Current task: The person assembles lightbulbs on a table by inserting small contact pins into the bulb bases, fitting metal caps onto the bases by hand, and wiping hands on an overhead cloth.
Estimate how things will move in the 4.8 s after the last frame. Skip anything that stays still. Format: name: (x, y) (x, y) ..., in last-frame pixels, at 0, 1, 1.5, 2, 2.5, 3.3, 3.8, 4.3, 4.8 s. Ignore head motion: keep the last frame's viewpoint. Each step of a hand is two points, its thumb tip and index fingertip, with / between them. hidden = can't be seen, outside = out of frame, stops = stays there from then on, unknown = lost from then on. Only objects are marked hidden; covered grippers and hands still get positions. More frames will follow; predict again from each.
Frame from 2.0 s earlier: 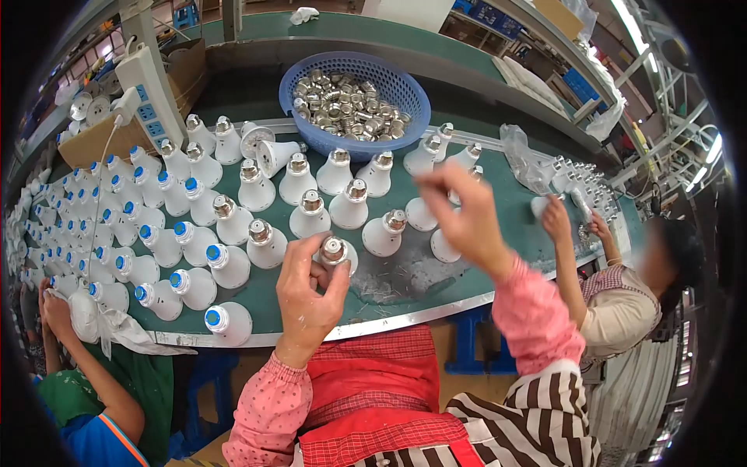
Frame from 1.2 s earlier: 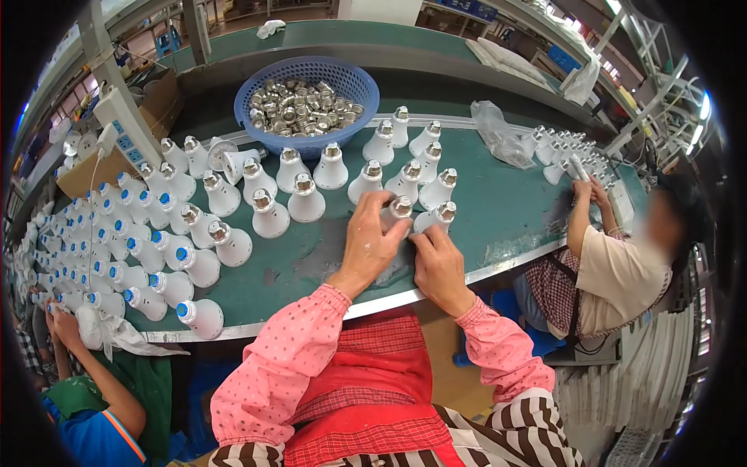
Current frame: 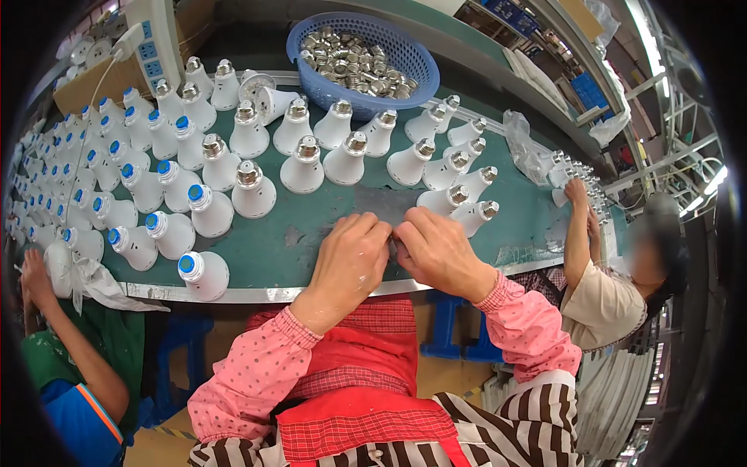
white bulb with metal cap: (345, 160) (345, 160) (345, 160) (345, 160) (345, 160) (345, 160) (345, 160) (352, 152) (380, 195)
small thin metal contact pins: hidden (386, 255) (387, 267) (389, 270) (390, 274) (387, 264) (384, 260) (403, 215) (404, 177)
left hand: (382, 243)/(387, 231) (372, 263)/(369, 266) (374, 276)/(369, 279) (374, 277)/(370, 281) (381, 277)/(376, 281) (383, 274)/(382, 278) (377, 269)/(375, 273) (370, 154)/(353, 128) (393, 199)/(385, 173)
right hand: (403, 245)/(407, 236) (408, 261)/(412, 255) (410, 270)/(412, 266) (408, 288)/(409, 280) (399, 272)/(401, 270) (394, 268)/(395, 262) (395, 265)/(400, 258) (403, 220)/(408, 219) (408, 183)/(414, 177)

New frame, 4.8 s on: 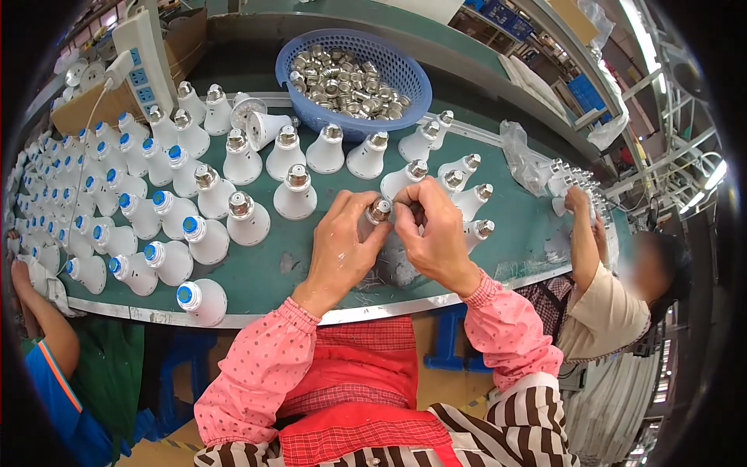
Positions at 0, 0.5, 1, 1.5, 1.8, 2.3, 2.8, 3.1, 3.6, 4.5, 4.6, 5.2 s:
white bulb with metal cap: (373, 218) (373, 218) (373, 218) (372, 220) (373, 219) (372, 220) (371, 220) (371, 219) (382, 217) (392, 231) stops
small thin metal contact pins: (394, 203) (385, 200) (387, 199) hidden hidden hidden hidden hidden hidden hidden hidden (369, 281)
left hand: (385, 225)/(376, 199) (382, 225)/(375, 200) (382, 225)/(375, 202) (384, 224)/(375, 203) (383, 223)/(374, 200) (385, 225)/(374, 201) (385, 225)/(374, 200) (384, 224)/(372, 201) (393, 225)/(382, 200) (360, 262)/(357, 239) (365, 270)/(366, 252) (361, 289)/(356, 293)
right hand: (398, 209)/(404, 203) (396, 210)/(397, 199) (388, 206)/(396, 197) (383, 201)/(388, 197) (385, 199)/(390, 197) (383, 202)/(387, 197) (384, 201)/(389, 198) (387, 200)/(388, 196) (404, 238)/(406, 231) (393, 266)/(394, 261) (390, 272)/(392, 266) (381, 285)/(381, 279)

